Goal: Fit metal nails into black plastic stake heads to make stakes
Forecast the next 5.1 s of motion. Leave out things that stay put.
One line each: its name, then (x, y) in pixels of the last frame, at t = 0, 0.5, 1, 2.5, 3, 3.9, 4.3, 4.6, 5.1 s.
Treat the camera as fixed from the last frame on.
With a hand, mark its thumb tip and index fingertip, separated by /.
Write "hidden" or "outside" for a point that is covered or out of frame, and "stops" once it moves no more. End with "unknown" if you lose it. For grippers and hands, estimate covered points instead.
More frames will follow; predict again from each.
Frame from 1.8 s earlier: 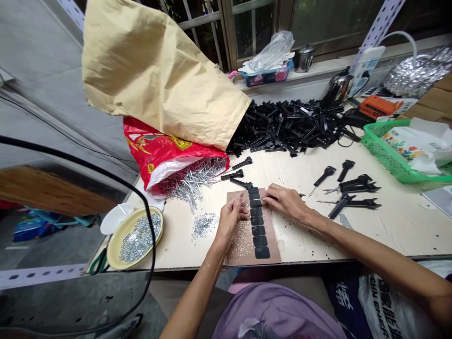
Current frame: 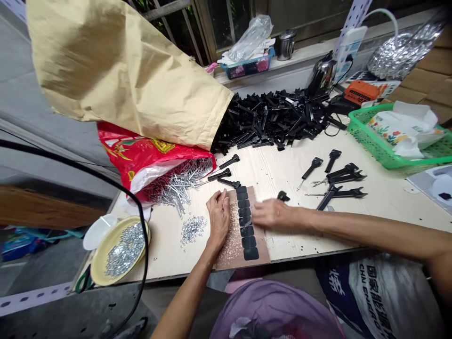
black plastic stake with nail: (282, 197) (283, 190) (284, 188) hidden hidden (336, 220) stops
black plastic stake with nail: (229, 183) (229, 183) (229, 183) hidden (259, 194) (255, 212) (259, 206) (260, 211) (283, 183)
left hand: (227, 199)/(227, 189) (227, 199)/(227, 188) (225, 199)/(226, 188) (183, 239)/(186, 232) (202, 222)/(205, 224) (200, 215)/(202, 210) (206, 213)/(208, 209) (209, 213)/(210, 209) (223, 211)/(220, 200)
right hand: (257, 210)/(259, 215) (254, 206)/(256, 210) (253, 203)/(255, 205) (224, 178)/(224, 178) (226, 196)/(224, 195) (217, 215)/(216, 213) (219, 213)/(224, 212) (221, 212)/(224, 212) (250, 192)/(250, 192)

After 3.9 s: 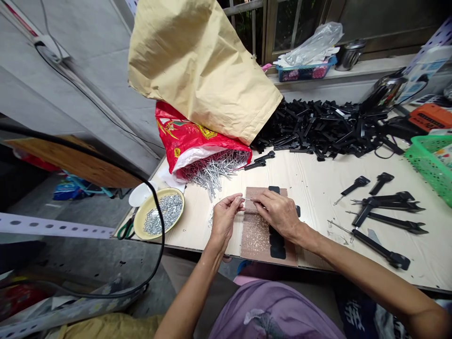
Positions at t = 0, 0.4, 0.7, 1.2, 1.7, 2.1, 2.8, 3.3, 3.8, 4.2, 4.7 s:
black plastic stake with nail: (297, 211) (301, 206) (300, 212) (328, 191) (323, 199) (342, 195) (339, 204) (343, 210) (340, 211) (340, 219) (335, 209)
left hand: (242, 199)/(242, 196) (248, 198)/(248, 196) (250, 200)/(249, 197) (261, 202)/(257, 192) (259, 203)/(256, 194) (276, 195)/(278, 192) (281, 190)/(280, 191) (287, 195)/(282, 192) (287, 195)/(282, 193) (285, 196)/(280, 195) (283, 196)/(281, 195)
right hand: (258, 203)/(254, 202) (261, 202)/(262, 203) (261, 202)/(261, 203) (289, 192)/(286, 192) (291, 212)/(287, 215) (301, 188)/(296, 188) (294, 196)/(291, 195) (297, 199)/(294, 197) (296, 200)/(292, 199) (294, 199)/(293, 207) (293, 199)/(293, 201)

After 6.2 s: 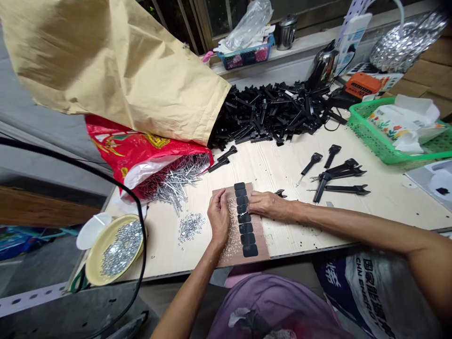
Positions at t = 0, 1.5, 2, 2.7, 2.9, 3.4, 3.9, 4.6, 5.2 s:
black plastic stake with nail: (219, 165) (216, 164) (232, 167) (244, 212) (249, 211) (259, 210) (262, 210) (263, 210) (262, 214)
left hand: (226, 197)/(226, 190) (195, 214)/(196, 205) (201, 226)/(204, 223) (187, 216)/(192, 217) (190, 217)/(194, 217) (200, 218)/(204, 212) (204, 218)/(206, 214) (207, 219)/(211, 214) (205, 216)/(207, 213)
right hand: (251, 214)/(252, 218) (209, 175)/(209, 174) (212, 175)/(213, 176) (206, 219)/(197, 216) (209, 218)/(201, 214) (216, 216)/(219, 216) (220, 215)/(221, 214) stops

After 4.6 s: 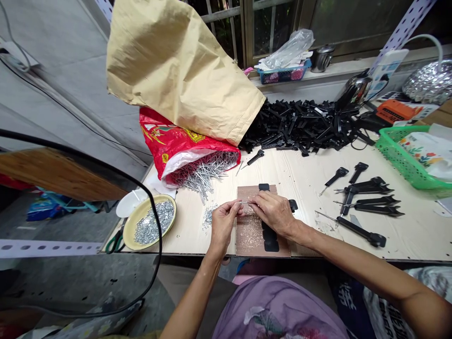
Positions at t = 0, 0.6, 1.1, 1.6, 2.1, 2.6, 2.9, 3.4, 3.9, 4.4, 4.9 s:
black plastic stake with nail: (292, 205) (290, 209) (291, 207) (293, 205) (292, 210) (299, 205) (309, 185) (307, 187) (306, 196) (308, 207) hidden
left hand: (241, 203)/(241, 201) (240, 200)/(238, 199) (241, 202)/(240, 200) (243, 204)/(241, 202) (243, 204)/(243, 202) (251, 206)/(251, 203) (255, 203)/(251, 195) stops
right hand: (253, 204)/(252, 203) (252, 203)/(250, 203) (252, 204)/(252, 205) (254, 205)/(254, 206) (254, 207)/(255, 207) (264, 207)/(259, 206) (277, 189)/(275, 189) (278, 202)/(274, 203) (279, 207)/(274, 209) (280, 218)/(275, 220) (276, 168)/(276, 169)

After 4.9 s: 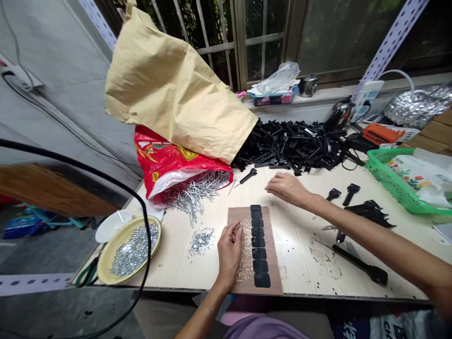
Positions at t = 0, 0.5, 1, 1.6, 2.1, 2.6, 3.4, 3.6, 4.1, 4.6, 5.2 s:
black plastic stake with nail: (249, 175) (270, 182) (286, 207) (278, 229) (284, 234) (286, 237) (289, 241) (295, 243) (303, 237) (304, 234) (304, 232)
left hand: (242, 230)/(241, 221) (204, 243)/(207, 234) (199, 227)/(203, 230) (220, 227)/(220, 226) (225, 228)/(228, 227) (229, 231)/(232, 230) (234, 231)/(237, 232) (241, 232)/(243, 231) (243, 228)/(238, 216) stops
right hand: (268, 191)/(269, 192) (247, 190)/(246, 189) (247, 206)/(242, 203) (235, 229)/(229, 226) (239, 233)/(235, 230) (241, 234)/(242, 233) (247, 237)/(243, 234) (254, 236)/(250, 235) (271, 246)/(267, 248) unknown

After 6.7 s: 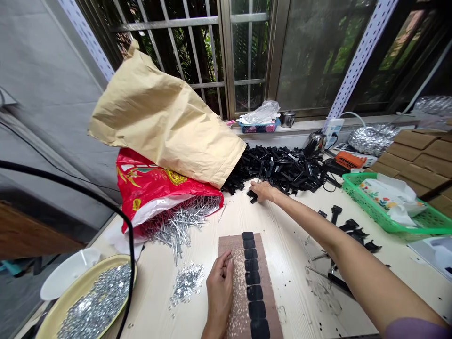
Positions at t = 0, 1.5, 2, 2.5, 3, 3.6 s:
bunch of black plastic stake heads: (253, 195) (251, 212) (228, 232) (210, 243) (206, 254) (178, 270)
left hand: (234, 261)/(231, 251) (257, 222)/(253, 216) (242, 239)/(240, 217) (226, 245)/(221, 228) (224, 255)/(222, 242) (199, 267)/(196, 257)
right hand: (258, 201)/(251, 192) (252, 219)/(254, 202) (246, 245)/(240, 228) (274, 203)/(269, 198) (274, 212)/(276, 205) (219, 215)/(224, 223)

